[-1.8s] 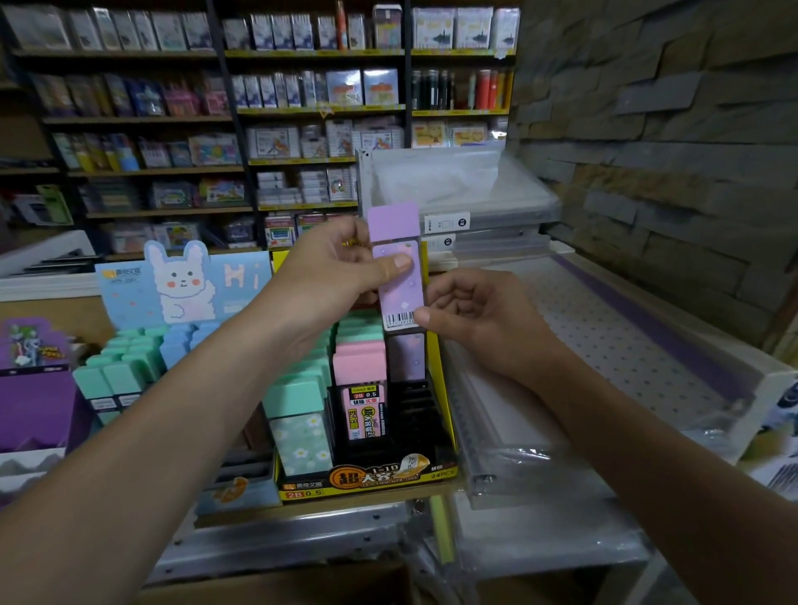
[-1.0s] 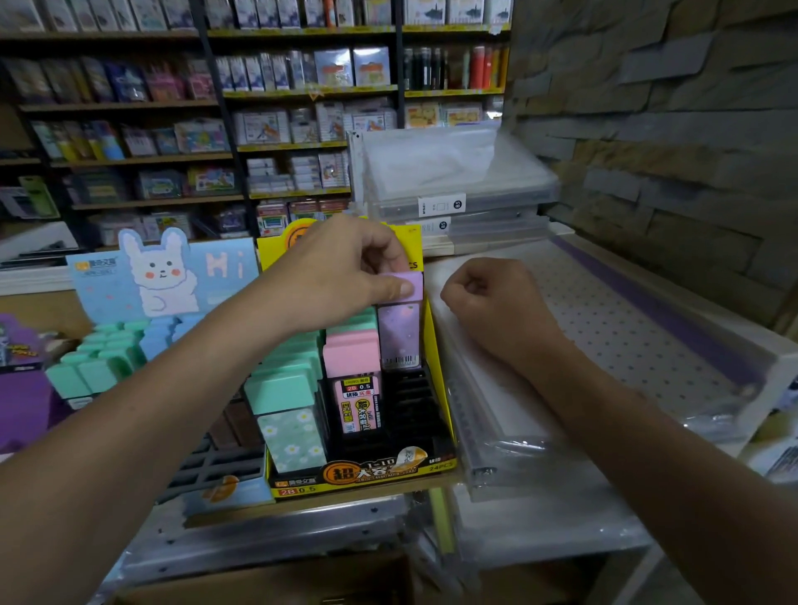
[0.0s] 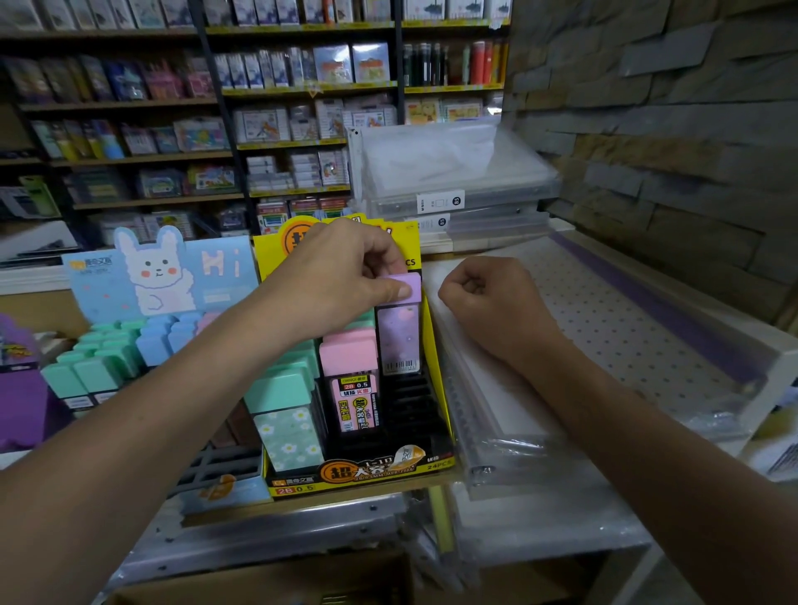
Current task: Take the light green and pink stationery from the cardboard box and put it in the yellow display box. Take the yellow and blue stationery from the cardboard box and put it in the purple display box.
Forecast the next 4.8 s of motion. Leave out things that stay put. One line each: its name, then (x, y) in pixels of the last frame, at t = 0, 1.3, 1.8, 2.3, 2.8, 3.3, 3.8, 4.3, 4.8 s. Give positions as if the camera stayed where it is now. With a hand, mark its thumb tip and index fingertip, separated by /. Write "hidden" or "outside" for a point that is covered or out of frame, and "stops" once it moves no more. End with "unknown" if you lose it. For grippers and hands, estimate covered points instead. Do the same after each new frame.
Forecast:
left hand: (406, 292)/(401, 281) (412, 323)/(396, 315) (346, 261)/(336, 272) (122, 585)/(114, 598) outside outside outside outside outside
right hand: (453, 289)/(454, 302) (452, 288)/(453, 302) (450, 256)/(453, 272) (251, 539)/(228, 551) outside outside outside outside outside

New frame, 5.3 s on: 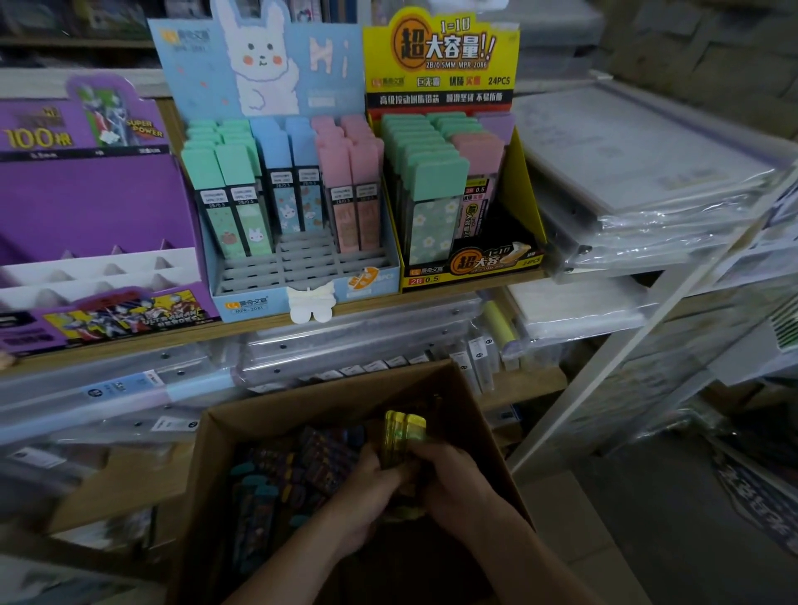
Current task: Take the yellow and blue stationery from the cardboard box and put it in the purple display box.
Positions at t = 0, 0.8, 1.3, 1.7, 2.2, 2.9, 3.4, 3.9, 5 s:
bunch of yellow lead cases: (401, 459) (338, 423) (159, 378) outside outside outside outside outside outside
yellow lead case: hidden (375, 417) (274, 338) outside outside outside outside hidden hidden
left hand: (423, 462)/(408, 443) (363, 409)/(370, 390) (182, 369)/(180, 367) outside outside outside outside outside outside
right hand: (409, 451)/(393, 440) (367, 392)/(354, 380) (263, 324)/(275, 293) outside outside outside/(29, 223) outside outside (13, 229)/(8, 218)

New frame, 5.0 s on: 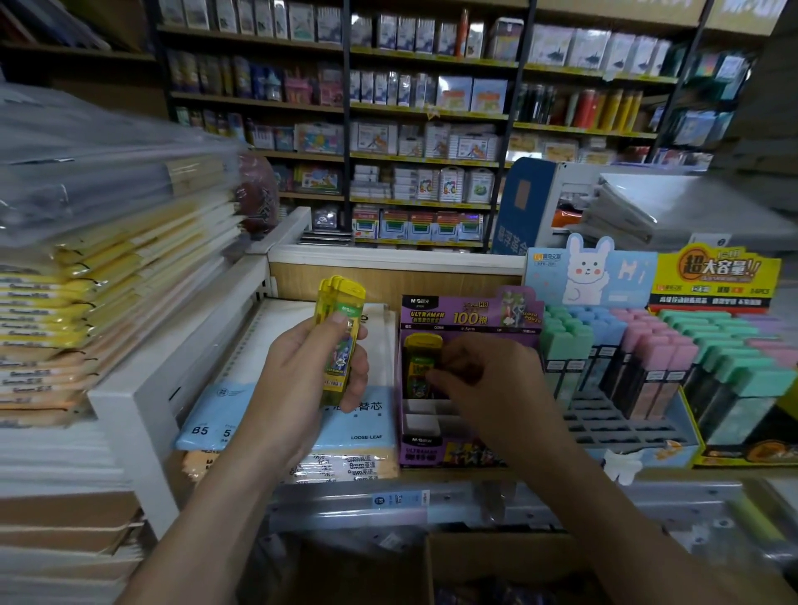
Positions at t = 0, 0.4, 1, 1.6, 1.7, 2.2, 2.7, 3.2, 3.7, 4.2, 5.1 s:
bunch of yellow lead cases: (338, 339) (350, 337) (369, 347) (321, 351) (311, 343) (316, 339) (321, 340) (341, 337) (369, 353) (321, 331) (322, 336)
yellow lead case: hidden (360, 340) (399, 359) (444, 348) (444, 350) (432, 355) (422, 370) (420, 365) (420, 365) (420, 365) hidden
yellow lead case: hidden hidden hidden hidden hidden hidden hidden (366, 343) (402, 365) (456, 345) (429, 350)
left hand: (344, 313)/(366, 333) (360, 323)/(376, 338) (394, 339)/(415, 342) (338, 324)/(359, 351) (328, 312)/(352, 342) (323, 322)/(354, 330) (325, 322)/(355, 331) (361, 327)/(380, 340) (400, 349)/(412, 362) (326, 298)/(357, 340) (325, 309)/(351, 347)
right hand: (430, 372)/(433, 366) (426, 374)/(436, 376) (435, 346)/(414, 362) (466, 342)/(464, 349) (461, 346)/(461, 348) (444, 352)/(443, 350) (423, 376)/(436, 383) (427, 349)/(424, 368) (423, 357)/(416, 370) (479, 334)/(471, 335) (442, 341)/(436, 336)

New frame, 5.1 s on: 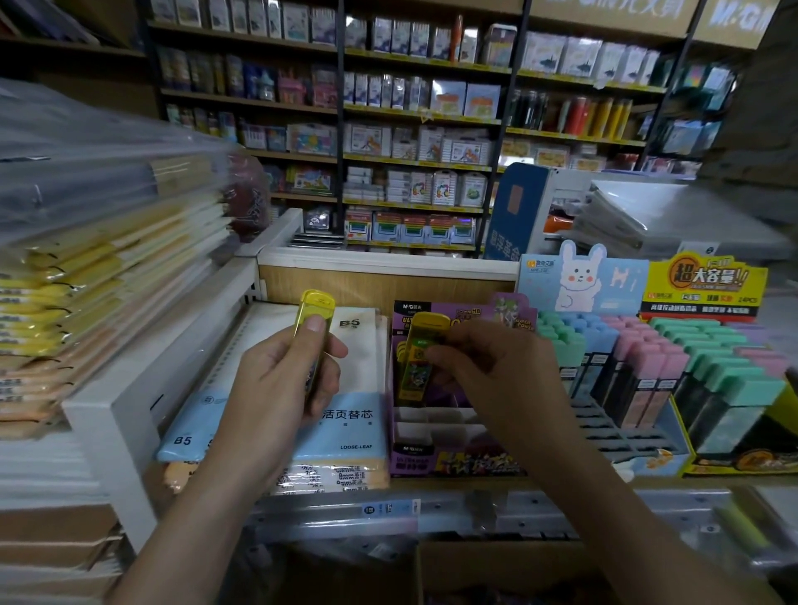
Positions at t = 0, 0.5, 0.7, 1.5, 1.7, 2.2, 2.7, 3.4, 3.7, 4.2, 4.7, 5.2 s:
bunch of yellow lead cases: (312, 343) (313, 347) (314, 347) (334, 352) (367, 355) (406, 374) (412, 375) (412, 392) stops
yellow lead case: (421, 358) (417, 372) (414, 387) (418, 395) (418, 395) hidden hidden hidden hidden hidden hidden hidden
left hand: (316, 316)/(342, 354) (318, 318)/(346, 355) (320, 317)/(345, 355) (336, 323)/(360, 322) (375, 334)/(396, 336) (420, 365)/(421, 352) (423, 373)/(429, 337) (418, 375)/(428, 355) (421, 373)/(432, 341) (581, 549)/(597, 530) outside outside
right hand: (434, 349)/(429, 343) (426, 364)/(429, 360) (416, 383)/(430, 379) (479, 425)/(471, 425) (478, 426)/(469, 425) (480, 430)/(468, 431) (478, 431)/(468, 431) (478, 433)/(466, 432) (492, 426)/(483, 427) (643, 537)/(632, 549) outside outside

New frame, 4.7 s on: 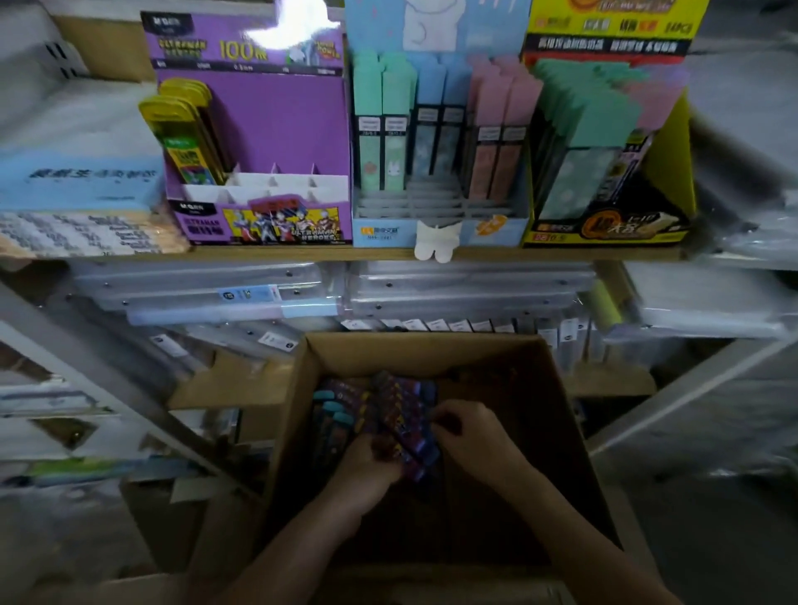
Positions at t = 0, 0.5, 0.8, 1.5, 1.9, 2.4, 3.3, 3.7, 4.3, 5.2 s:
bunch of blue lead cases: (407, 427) (402, 418) (400, 418) (398, 422) (409, 421) (410, 386) (132, 222) outside (75, 57) (79, 57)
blue lead case: hidden hidden hidden hidden hidden hidden (273, 182) (244, 83) (242, 114) (188, 105)
left hand: (413, 469)/(399, 445) (402, 456)/(391, 436) (405, 452)/(391, 433) (396, 449)/(391, 422) (402, 442)/(388, 399) (424, 402)/(430, 393) (91, 193)/(177, 245) outside/(43, 54) (34, 5)/(107, 68) (64, 28)/(108, 76)
right hand: (433, 430)/(425, 422) (411, 442)/(422, 407) (408, 451)/(421, 419) (402, 465)/(397, 420) (431, 448)/(418, 422) (421, 389)/(403, 343) (288, 164)/(303, 181) (263, 95)/(253, 81) (255, 109)/(249, 99) (196, 56)/(191, 65)

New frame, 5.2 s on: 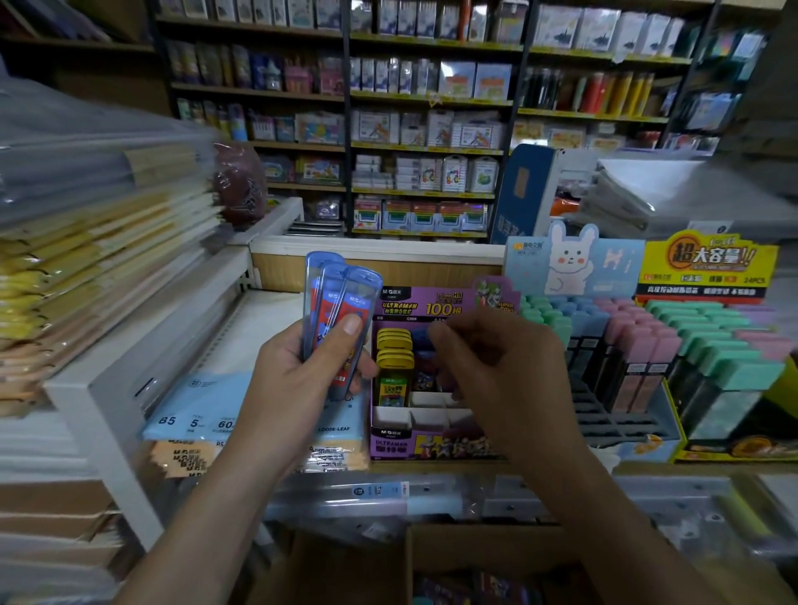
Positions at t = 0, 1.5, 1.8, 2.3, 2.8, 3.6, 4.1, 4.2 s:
bunch of blue lead cases: (334, 322) (332, 328) (334, 329) (334, 330) (370, 349) (348, 456) stops
blue lead case: (353, 331) (442, 341) (429, 357) (429, 366) (433, 367) (433, 367) hidden hidden
blue lead case: hidden (337, 334) (338, 336) (339, 337) (397, 367) (481, 365) (444, 346) (439, 350)
left hand: (352, 318)/(364, 342) (334, 312)/(364, 347) (337, 312)/(364, 348) (338, 314)/(365, 347) (391, 358)/(417, 381) (342, 446)/(394, 464) (345, 438)/(373, 460) (349, 441)/(375, 457)
right hand: (437, 331)/(432, 336) (459, 335)/(458, 333) (440, 348)/(444, 358) (436, 361)/(451, 372) (457, 344)/(448, 358) (506, 342)/(502, 339) (463, 332)/(459, 319) (456, 338)/(454, 329)

